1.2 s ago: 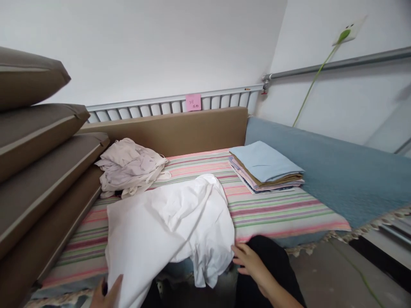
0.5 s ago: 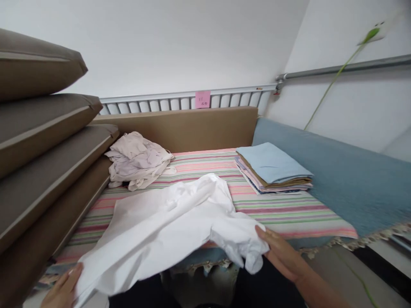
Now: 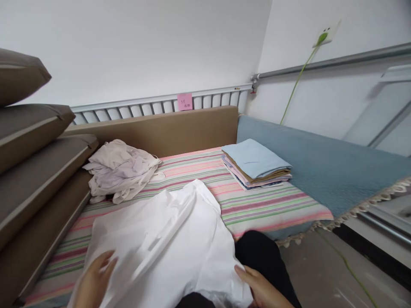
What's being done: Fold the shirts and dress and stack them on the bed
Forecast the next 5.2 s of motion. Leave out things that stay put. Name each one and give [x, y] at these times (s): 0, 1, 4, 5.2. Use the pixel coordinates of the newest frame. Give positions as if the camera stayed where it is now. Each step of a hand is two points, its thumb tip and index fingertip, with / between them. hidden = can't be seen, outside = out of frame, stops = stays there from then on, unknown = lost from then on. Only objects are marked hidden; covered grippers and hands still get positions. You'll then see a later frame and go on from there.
white shirt: [170, 248] [174, 238] [164, 198] [163, 202]
left hand: [116, 256]/[116, 251] [144, 190]/[140, 186] [132, 207]/[135, 210] [120, 248]/[122, 243]
right hand: [235, 263]/[227, 268] [227, 244]/[223, 245] unknown

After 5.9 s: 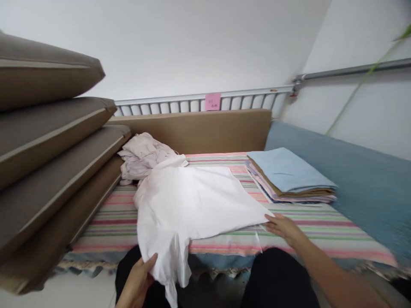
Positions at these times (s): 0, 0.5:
white shirt: [191, 205] [199, 213]
right hand: [264, 214]/[267, 213] [276, 221]/[277, 206]

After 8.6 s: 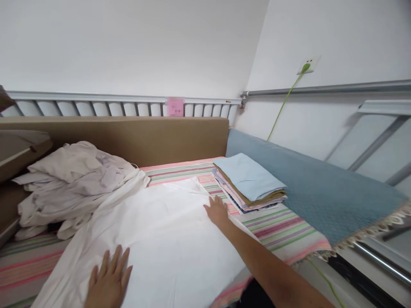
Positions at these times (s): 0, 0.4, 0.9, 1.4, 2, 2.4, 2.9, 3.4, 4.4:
white shirt: [157, 248] [160, 245] [164, 242] [171, 225] [176, 220] [182, 217] [186, 211] [181, 220] [165, 249]
left hand: [126, 269]/[126, 250] [126, 269]/[127, 250] [123, 244]/[126, 235] [136, 180]/[133, 180] [172, 180]/[172, 180] [189, 185]/[189, 186] [188, 171]/[188, 173] [199, 199]/[201, 190] [121, 263]/[122, 244]
right hand: [199, 209]/[203, 201] [206, 210]/[206, 203] [201, 210]/[201, 201] [201, 209]/[201, 200] [201, 207]/[201, 199] [200, 207]/[201, 199] [201, 207]/[201, 198] [201, 208]/[201, 199] [194, 224]/[193, 214]

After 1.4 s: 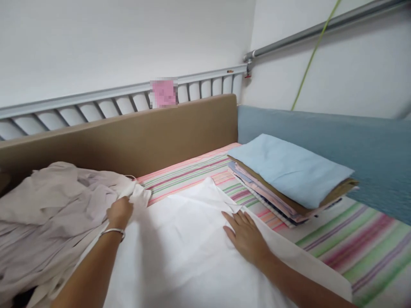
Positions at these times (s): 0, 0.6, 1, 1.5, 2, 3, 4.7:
white shirt: [189, 261] [195, 254] [203, 245] [207, 235] [203, 255] outside outside
left hand: [130, 201]/[127, 201] [177, 192]/[178, 192] [202, 191]/[202, 193] [198, 173]/[197, 175] [222, 213]/[221, 198] outside unknown
right hand: [227, 226]/[224, 212] [227, 225]/[224, 211] [226, 224]/[224, 211] [228, 225]/[224, 210] [228, 226]/[223, 211] [224, 256]/[217, 236] outside

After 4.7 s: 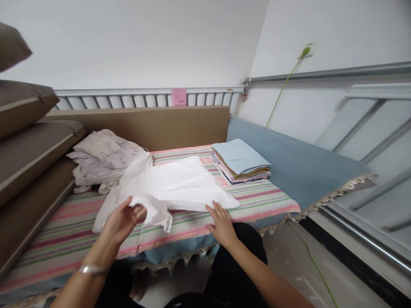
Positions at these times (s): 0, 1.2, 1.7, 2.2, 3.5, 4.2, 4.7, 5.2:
white shirt: [167, 188] [163, 202] [164, 204] [168, 202] [176, 188] [173, 192] [174, 197] [174, 204]
left hand: [136, 202]/[134, 202] [145, 276]/[146, 279] unknown
right hand: [213, 220]/[210, 205] [235, 202]/[230, 205] [211, 197]/[209, 192] [187, 199]/[186, 190] [210, 199]/[206, 197] [219, 191]/[215, 188] [226, 191]/[225, 186] [227, 217]/[222, 205]

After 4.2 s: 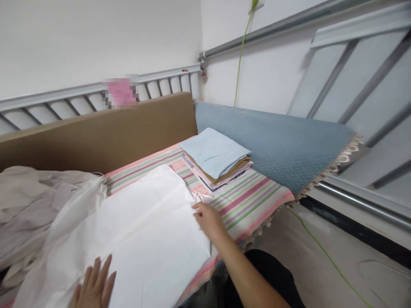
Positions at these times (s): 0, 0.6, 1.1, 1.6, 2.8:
white shirt: [132, 240] [134, 249] [136, 260] [127, 264] [97, 275]
left hand: [111, 279]/[108, 258] [112, 277]/[110, 260] outside outside outside
right hand: [196, 216]/[191, 210] [205, 211]/[204, 201] [216, 247]/[207, 227] [220, 243]/[212, 224] [207, 200]/[203, 199]

